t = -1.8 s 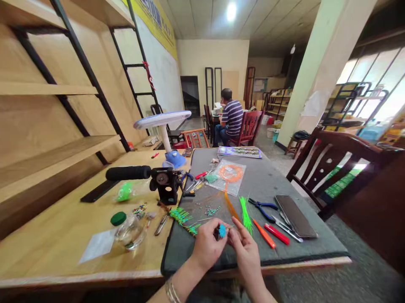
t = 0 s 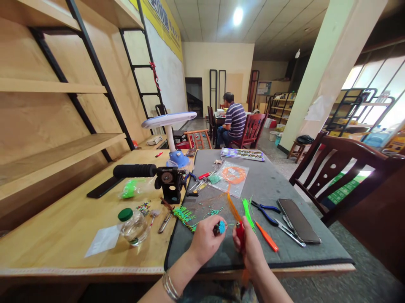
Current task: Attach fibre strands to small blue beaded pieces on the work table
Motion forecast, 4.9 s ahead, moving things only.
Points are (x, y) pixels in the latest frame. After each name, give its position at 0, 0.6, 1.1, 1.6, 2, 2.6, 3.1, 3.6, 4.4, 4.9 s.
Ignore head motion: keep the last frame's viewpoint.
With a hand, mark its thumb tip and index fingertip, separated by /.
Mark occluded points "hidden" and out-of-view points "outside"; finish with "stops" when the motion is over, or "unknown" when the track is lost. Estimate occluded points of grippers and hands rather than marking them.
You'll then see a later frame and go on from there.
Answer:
black tool with turquoise knob: (220, 228) (220, 227) (221, 228) (220, 228) (217, 224) (217, 224) (215, 222) (215, 219) (218, 219) (218, 220)
red lighter: (240, 235) (237, 232) (236, 232) (237, 233) (277, 233) (284, 242) stops
left hand: (224, 227)/(228, 229) (223, 227)/(228, 228) (221, 228)/(228, 229) (223, 228)/(227, 229) (224, 225)/(224, 229) (229, 225)/(227, 229) (229, 223)/(226, 226) (226, 223)/(224, 224) (223, 222)/(219, 227) (226, 226)/(223, 227)
right hand: (241, 217)/(234, 236) (237, 219)/(233, 239) (236, 219)/(233, 239) (237, 219)/(233, 238) (266, 226)/(271, 237) (230, 222)/(229, 222) (236, 217)/(234, 210) (230, 217)/(229, 221) (220, 221)/(222, 225) (222, 220)/(224, 225)

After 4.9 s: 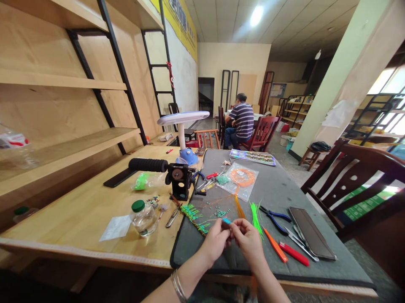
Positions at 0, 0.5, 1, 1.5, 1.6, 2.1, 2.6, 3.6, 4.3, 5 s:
black tool with turquoise knob: (226, 222) (226, 222) (224, 222) (225, 224) (225, 224) (226, 225) (223, 224) (209, 200) (218, 214) (214, 196)
thin green fibre strand with beads: hidden hidden (231, 232) hidden hidden hidden hidden hidden hidden (226, 222)
left hand: (233, 229)/(230, 230) (234, 226)/(230, 231) (231, 226)/(227, 231) (229, 228)/(225, 235) (229, 229)/(225, 235) (229, 229)/(227, 236) (235, 227)/(230, 232) (218, 201)/(219, 205) (232, 217)/(230, 221) (225, 197)/(223, 199)
right hand: (230, 222)/(232, 229) (232, 225)/(232, 228) (232, 230)/(233, 221) (231, 231)/(232, 221) (231, 231)/(232, 221) (231, 231)/(232, 220) (233, 227)/(234, 219) (228, 229)/(233, 241) (229, 219)/(229, 227) (229, 215)/(228, 222)

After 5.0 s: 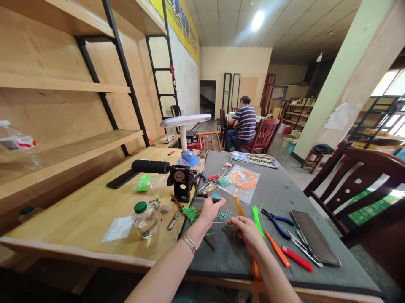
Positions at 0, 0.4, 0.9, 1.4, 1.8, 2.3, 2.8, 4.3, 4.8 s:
black tool with turquoise knob: (216, 199) (215, 199) (224, 211) (228, 209) (230, 208) (221, 217) stops
thin green fibre strand with beads: (227, 225) (226, 226) (230, 231) (235, 237) (235, 237) (231, 232) (230, 232) (230, 232) hidden
left hand: (226, 199)/(224, 202) (226, 199)/(224, 203) (233, 213)/(232, 216) (229, 212)/(229, 213) (230, 212)/(229, 212) (231, 218)/(229, 225) (231, 220)/(228, 225) (231, 222)/(229, 226) (235, 222)/(231, 227)
right hand: (231, 217)/(229, 224) (230, 219)/(229, 226) (234, 221)/(237, 228) (240, 224)/(241, 231) (240, 225)/(240, 231) (235, 226)/(235, 234) (231, 227)/(231, 234) (234, 227)/(235, 233) (233, 225)/(234, 233)

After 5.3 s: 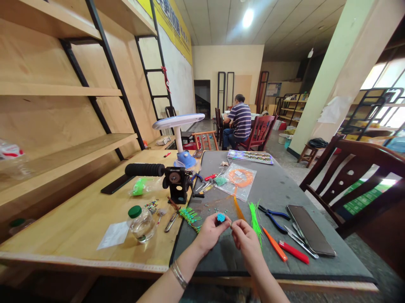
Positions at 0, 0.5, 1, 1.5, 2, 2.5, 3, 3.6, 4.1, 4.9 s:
black tool with turquoise knob: (220, 219) (220, 219) (219, 222) (219, 215) (224, 223) stops
left hand: (232, 222)/(230, 225) (231, 222)/(229, 224) (231, 222)/(231, 224) (230, 214)/(230, 217) (236, 228)/(236, 229) (236, 229)/(235, 230) (236, 230)/(235, 231) (236, 232)/(235, 231) (237, 232)/(236, 232) (240, 236)/(232, 230)
right hand: (231, 222)/(234, 231) (232, 222)/(233, 229) (231, 221)/(232, 230) (231, 219)/(231, 222) (239, 215)/(240, 221) (239, 233)/(240, 236) (237, 232)/(240, 237) (238, 233)/(240, 236) (239, 233)/(241, 236) (235, 230)/(236, 235)

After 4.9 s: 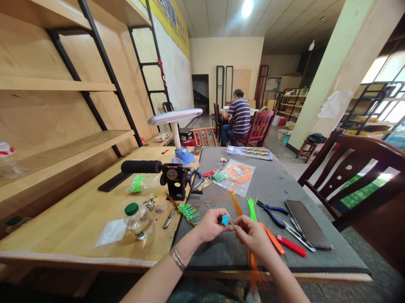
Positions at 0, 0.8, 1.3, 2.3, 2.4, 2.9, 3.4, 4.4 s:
black tool with turquoise knob: (225, 220) (225, 222) (219, 215) (222, 223) (224, 224) (229, 230) (223, 221) (218, 215)
orange-handled needle tool: (273, 240) (273, 240) (273, 240) (273, 240) (273, 240) (273, 240) (273, 240) (247, 227)
left hand: (239, 231)/(231, 225) (231, 226)/(233, 219) (233, 222)/(230, 215) (230, 223)/(231, 227) (232, 225)/(234, 226) (228, 229)/(234, 229) (232, 222)/(230, 227) (229, 212)/(226, 220)
right hand: (233, 226)/(234, 231) (235, 222)/(238, 227) (231, 224)/(230, 217) (233, 224)/(234, 233) (232, 223)/(233, 233) (234, 222)/(233, 232) (231, 224)/(233, 230) (247, 224)/(246, 230)

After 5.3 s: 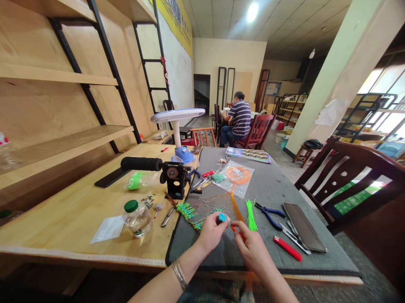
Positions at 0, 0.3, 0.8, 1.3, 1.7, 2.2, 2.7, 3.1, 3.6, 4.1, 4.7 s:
black tool with turquoise knob: (221, 218) (221, 219) (223, 221) (224, 215) (227, 223) (223, 218) (224, 221) (226, 223) (229, 231) (227, 226) (224, 225)
orange-handled needle tool: (239, 234) (239, 230) (239, 232) (241, 233) (238, 231) (239, 232) (241, 233) (244, 237) (243, 240) (244, 240) (260, 231)
left hand: (232, 218)/(229, 224) (231, 218)/(228, 225) (232, 222)/(229, 227) (232, 219)/(228, 224) (228, 224)/(231, 224) (232, 220)/(228, 225) (234, 223)/(231, 228) (234, 229)/(237, 224) (238, 238)/(239, 237) (237, 232)/(235, 233) (235, 230)/(232, 233)
right hand: (235, 232)/(228, 227) (237, 227)/(232, 222) (237, 231)/(231, 224) (240, 233)/(231, 226) (236, 229)/(231, 228) (236, 231)/(233, 230) (241, 231)/(236, 232) (243, 237)/(239, 238) (242, 240)/(238, 246) (243, 239)/(240, 244) (264, 233)/(260, 224)

